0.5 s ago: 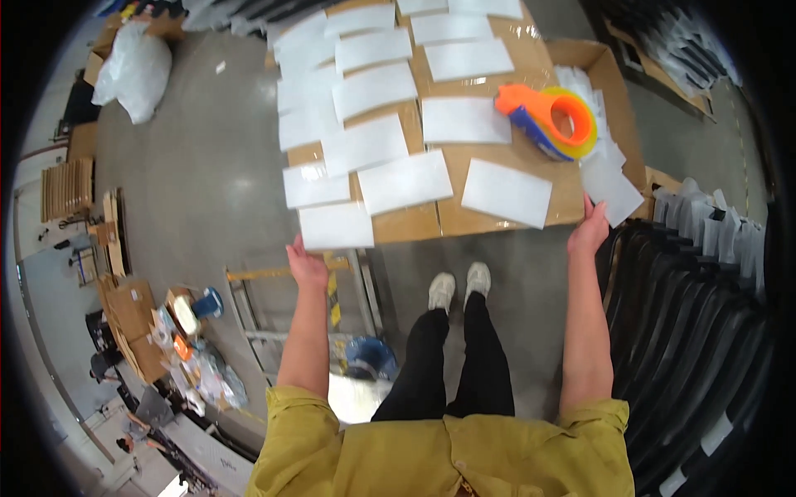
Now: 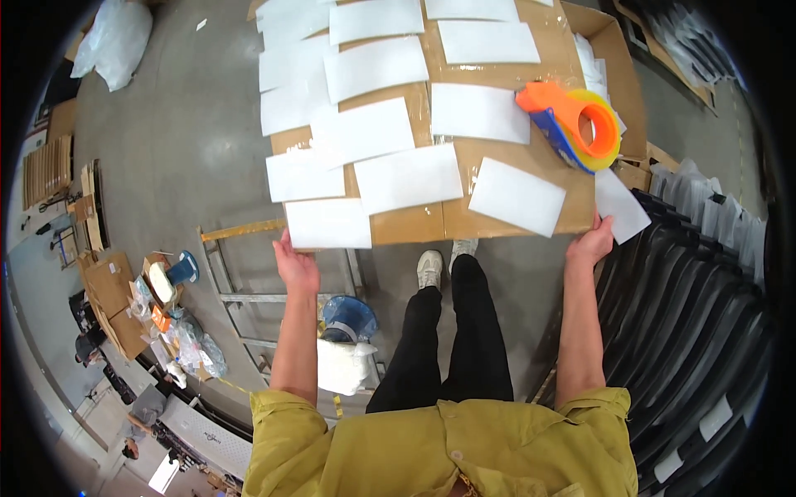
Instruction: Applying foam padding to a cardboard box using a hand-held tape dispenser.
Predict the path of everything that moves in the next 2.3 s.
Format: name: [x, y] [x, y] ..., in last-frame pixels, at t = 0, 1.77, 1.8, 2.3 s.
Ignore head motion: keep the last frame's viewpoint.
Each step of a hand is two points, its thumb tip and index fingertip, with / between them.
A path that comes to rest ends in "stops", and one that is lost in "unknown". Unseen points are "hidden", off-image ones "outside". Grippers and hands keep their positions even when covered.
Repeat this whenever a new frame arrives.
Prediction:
large taped cardboard box: [425, 114] [478, 114] stops
white foam sheet: [621, 205] [579, 391] [574, 392] [533, 410]
left hand: [273, 242]/[290, 224] [352, 409]/[359, 400] [353, 407]/[360, 399] [450, 449]/[448, 445]
right hand: [612, 218]/[595, 206] [580, 406]/[561, 409] [574, 408]/[556, 412] [532, 423]/[534, 414]

